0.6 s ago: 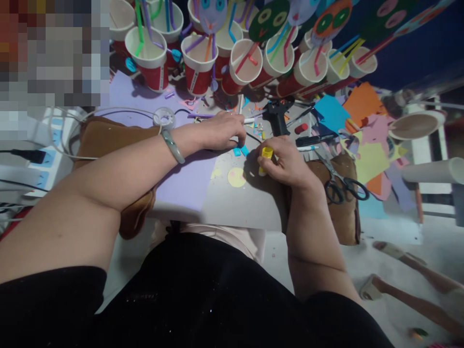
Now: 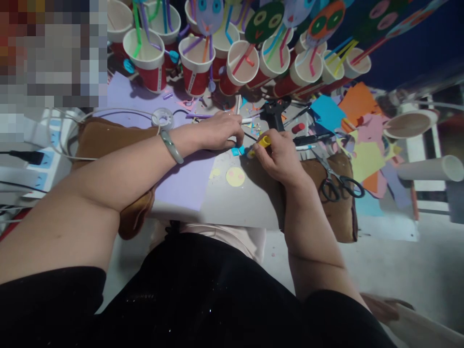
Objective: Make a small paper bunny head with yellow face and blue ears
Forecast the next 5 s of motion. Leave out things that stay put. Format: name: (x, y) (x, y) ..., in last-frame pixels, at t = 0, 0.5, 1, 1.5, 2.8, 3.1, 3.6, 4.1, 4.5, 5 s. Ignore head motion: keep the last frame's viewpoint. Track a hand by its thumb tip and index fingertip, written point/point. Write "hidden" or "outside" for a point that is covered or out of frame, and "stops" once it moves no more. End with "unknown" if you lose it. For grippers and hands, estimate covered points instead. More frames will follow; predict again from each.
yellow glue stick: (260, 146) (258, 145) (264, 144) (282, 130) (267, 133) (281, 134) stops
yellow paper bunny face: (235, 176) (235, 176) (235, 176) (235, 176) (235, 176) (235, 176) (235, 176) (235, 176) (236, 176) (246, 156)
blue paper ear: (243, 151) (243, 151) (243, 151) (243, 151) (243, 151) (243, 151) (243, 147) (262, 152) (278, 145) (273, 152)
left hand: (235, 145)/(239, 146) (235, 145)/(239, 146) (234, 144)/(239, 147) (233, 145)/(238, 146) (230, 146)/(230, 140) (226, 144)/(225, 143) (234, 155)/(232, 153) (230, 176)/(233, 164) (235, 175)/(234, 169) (240, 160)/(243, 155)
right hand: (254, 144)/(254, 142) (251, 144)/(249, 141) (254, 142)/(250, 137) (285, 124)/(271, 126) (254, 141)/(264, 119) (270, 136)/(278, 125) (241, 158)/(241, 160) (265, 156)/(270, 156) (281, 148)/(285, 150) (280, 156)/(279, 154)

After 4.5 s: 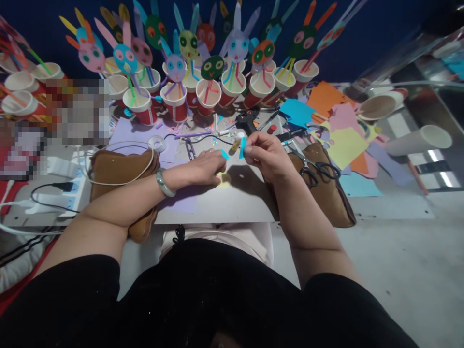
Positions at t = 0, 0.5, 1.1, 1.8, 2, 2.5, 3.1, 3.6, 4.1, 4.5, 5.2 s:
yellow paper bunny face: (224, 179) (226, 160) (228, 152) (236, 161) (236, 161) (235, 162) (234, 163) (233, 163) (232, 162) (231, 163) (215, 137)
blue paper ear: (242, 147) (239, 152) (235, 153) (240, 140) (237, 141) (236, 143) (234, 144) (233, 146) (230, 146) (230, 145) (209, 120)
left hand: (222, 178)/(221, 173) (221, 165)/(222, 160) (231, 157)/(230, 142) (239, 158)/(230, 155) (236, 159)/(227, 154) (235, 157)/(227, 155) (235, 158)/(226, 154) (237, 161)/(226, 157) (236, 158)/(224, 156) (235, 159)/(224, 157) (212, 132)/(207, 133)
right hand: (240, 148)/(249, 149) (239, 154)/(245, 154) (234, 152)/(238, 155) (239, 140)/(244, 146) (236, 142)/(242, 148) (234, 143)/(241, 150) (232, 146)/(238, 151) (231, 148)/(236, 153) (233, 143)/(237, 152) (228, 151)/(235, 155) (236, 154)/(237, 157)

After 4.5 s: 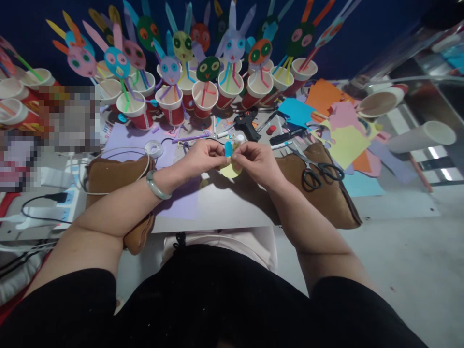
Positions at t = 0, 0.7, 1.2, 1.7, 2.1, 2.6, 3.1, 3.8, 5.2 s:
yellow paper bunny face: (231, 167) (213, 141) (216, 148) (218, 152) (219, 150) (220, 152) (220, 155) (225, 160) (224, 161)
blue paper ear: (228, 149) (206, 123) (209, 128) (212, 131) (211, 130) (211, 135) (209, 137) (216, 143) (215, 143)
blue paper ear: hidden (223, 158) (223, 159) (221, 164) (220, 169) (220, 175) (222, 176) (235, 145) (235, 145)
left hand: (235, 163)/(223, 161) (210, 136)/(204, 137) (213, 143)/(211, 140) (216, 147)/(215, 142) (216, 146)/(219, 140) (223, 148)/(221, 144) (226, 150)/(219, 145) (230, 155)/(226, 150) (230, 156)/(228, 156)
right hand: (227, 156)/(234, 159) (235, 158)/(237, 161) (223, 157)/(224, 156) (226, 160)/(226, 155) (226, 168)/(224, 164) (226, 173)/(222, 169) (229, 174)/(226, 174) (232, 144)/(244, 150) (231, 143)/(244, 150)

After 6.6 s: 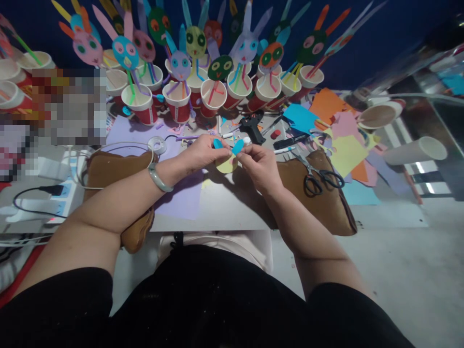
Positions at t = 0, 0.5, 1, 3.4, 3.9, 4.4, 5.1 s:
yellow paper bunny face: (226, 163) (227, 163) (226, 163) (221, 174) (222, 174) (224, 172) (226, 179)
blue paper ear: (238, 147) (239, 147) (237, 146) (234, 161) (234, 161) (237, 158) (238, 161)
left hand: (230, 154)/(228, 156) (234, 153)/(230, 155) (232, 155)/(229, 156) (223, 165)/(224, 162) (224, 165)/(225, 164) (229, 161)/(227, 160) (236, 163)/(231, 158)

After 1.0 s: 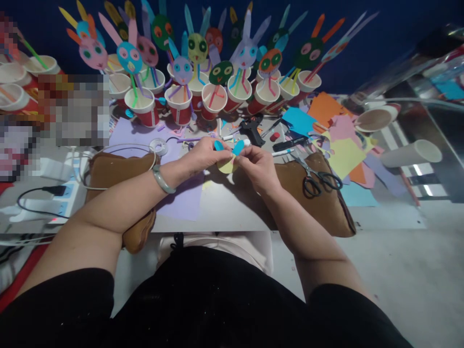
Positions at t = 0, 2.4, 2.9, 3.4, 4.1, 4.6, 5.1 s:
yellow paper bunny face: (226, 164) (221, 168) (222, 169) (225, 167) (228, 175) (232, 183) (232, 183)
blue paper ear: (218, 146) (217, 151) (217, 152) (218, 149) (220, 156) (224, 170) (224, 170)
blue paper ear: (238, 148) (234, 158) (234, 158) (237, 154) (239, 159) (238, 171) (238, 171)
left hand: (232, 156)/(230, 157) (224, 166)/(225, 164) (224, 167)/(225, 165) (229, 163)/(228, 162) (236, 164)/(231, 159) (222, 150)/(225, 149) (223, 196)/(234, 184)

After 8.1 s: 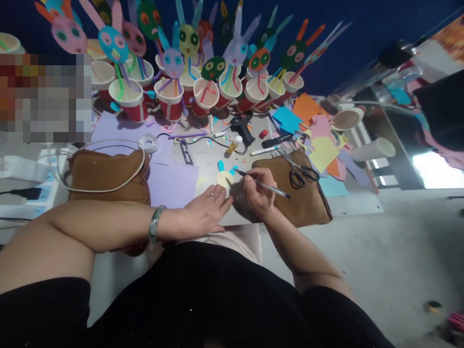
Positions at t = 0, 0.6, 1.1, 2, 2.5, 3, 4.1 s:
black ballpoint pen: (264, 185) (257, 185) (254, 189) (250, 190) (249, 189) (248, 190) (257, 188)
left hand: (225, 229)/(231, 196) (223, 229)/(230, 194) (221, 228)/(227, 193) (215, 232)/(223, 196) (209, 238)/(226, 196) stops
right hand: (246, 177)/(245, 174) (241, 177)/(240, 173) (234, 181)/(235, 178) (229, 188)/(231, 183) (228, 187)/(229, 184) (228, 187)/(229, 184) (234, 184)/(238, 183)

